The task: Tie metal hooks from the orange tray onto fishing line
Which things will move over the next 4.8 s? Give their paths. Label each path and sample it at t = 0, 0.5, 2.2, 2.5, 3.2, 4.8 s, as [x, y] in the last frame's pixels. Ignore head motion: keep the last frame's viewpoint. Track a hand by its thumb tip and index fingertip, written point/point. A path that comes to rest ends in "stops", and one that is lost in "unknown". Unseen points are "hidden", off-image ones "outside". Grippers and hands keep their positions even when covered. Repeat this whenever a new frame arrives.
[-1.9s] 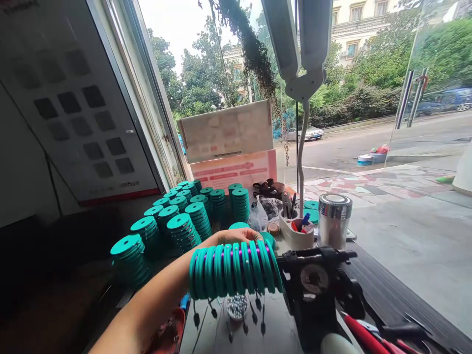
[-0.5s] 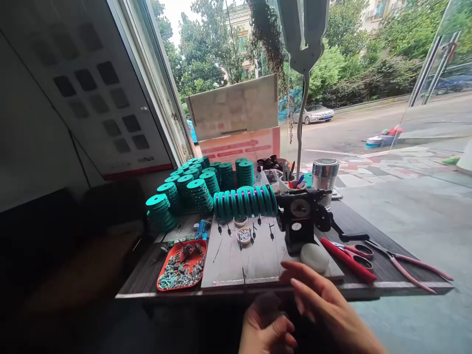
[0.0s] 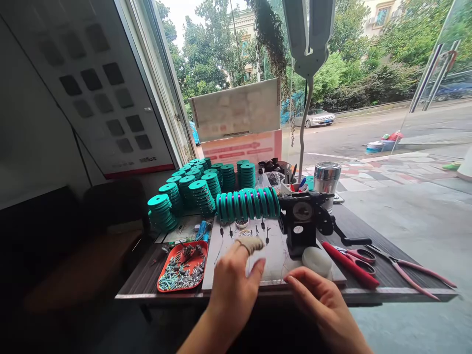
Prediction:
thin clear fishing line: [279, 276] [288, 269] hidden hidden hidden hidden
left hand: [258, 257]/[263, 246] [274, 211]/[271, 190] outside [326, 340]/outside [309, 316]/[304, 332] [299, 307]/[309, 310]

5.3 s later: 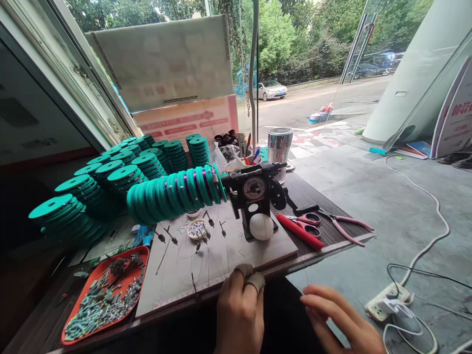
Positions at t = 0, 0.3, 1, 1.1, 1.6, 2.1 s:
pink-handled scissors: [304, 221] [304, 221] [335, 227] [357, 253] [284, 318] [273, 317]
thin clear fishing line: [264, 264] [264, 254] [265, 251] [266, 252] [268, 253] [266, 258]
left hand: [254, 284]/[262, 282] [260, 275]/[267, 272] [260, 269]/[265, 267] [261, 269]/[267, 267] [262, 270]/[268, 267] [257, 273]/[264, 269]
right hand: [316, 313]/[304, 303] [303, 305]/[293, 303] [344, 232]/[339, 227] [356, 258]/[352, 244] [281, 310]/[272, 292] [287, 303]/[276, 306]

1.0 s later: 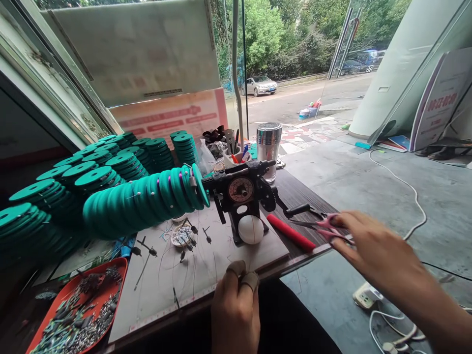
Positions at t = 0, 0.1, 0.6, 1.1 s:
pink-handled scissors: [325, 227] [348, 254] [276, 329] [265, 328]
right hand: [335, 234]/[330, 228] [348, 263]/[344, 247] [272, 325]/[262, 305] [278, 316]/[267, 318]

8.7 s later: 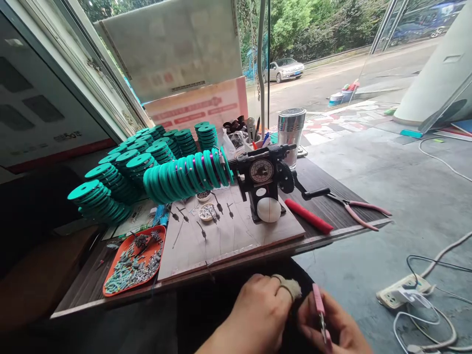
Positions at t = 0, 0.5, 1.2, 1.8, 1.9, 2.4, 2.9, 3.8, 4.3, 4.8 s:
pink-handled scissors: [321, 315] [320, 302] [312, 282] [272, 290] [272, 289] [274, 289] [287, 298] [292, 295] stops
thin clear fishing line: hidden [301, 292] [280, 243] [272, 241] [272, 241] [271, 242] [269, 243] [276, 261] stops
left hand: [282, 305]/[288, 307] [290, 309]/[290, 311] [266, 250]/[273, 250] [266, 247]/[269, 247] [266, 246]/[270, 247] [262, 248]/[267, 248] [260, 248]/[268, 251] [275, 259]/[275, 269] stops
right hand: [304, 325]/[307, 323] [299, 303]/[306, 299] [293, 274]/[293, 248] [280, 286]/[274, 271] [279, 286]/[275, 273] [283, 290]/[275, 268] [285, 293]/[286, 270] [284, 306]/[298, 316] stops

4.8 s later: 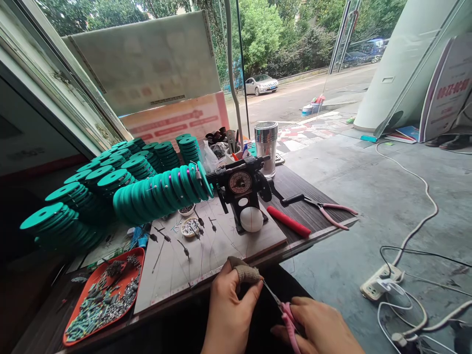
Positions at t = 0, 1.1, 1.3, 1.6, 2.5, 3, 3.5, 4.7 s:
pink-handled scissors: [284, 312] [300, 272] [316, 274] [300, 304] [279, 305] [267, 307] [267, 307] [277, 305]
thin clear fishing line: [263, 279] [266, 279] [268, 267] [274, 297] [262, 256] [259, 257] [259, 257] [252, 280]
left hand: [262, 277]/[265, 286] [261, 283]/[266, 288] [258, 268]/[264, 279] [267, 294]/[273, 306] [250, 261]/[258, 266] [249, 263]/[257, 263] [247, 264]/[254, 267] [255, 278]/[257, 289]
right hand: [276, 324]/[292, 336] [269, 274]/[272, 290] [283, 270]/[278, 276] [277, 303]/[266, 297] [269, 299]/[263, 294] [270, 297]/[269, 307] [274, 299]/[269, 307] [290, 320]/[287, 325]

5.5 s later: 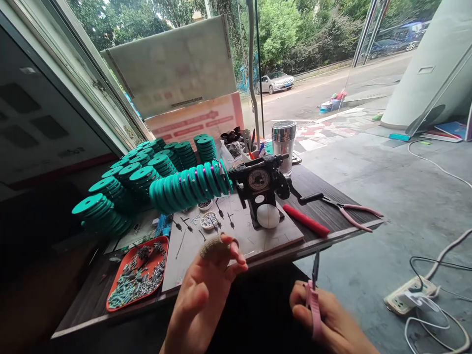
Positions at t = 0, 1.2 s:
pink-handled scissors: [313, 292] [320, 337]
left hand: [206, 283]/[228, 242] [259, 299]/[258, 306]
right hand: [294, 306]/[307, 326] [281, 326]/[271, 298]

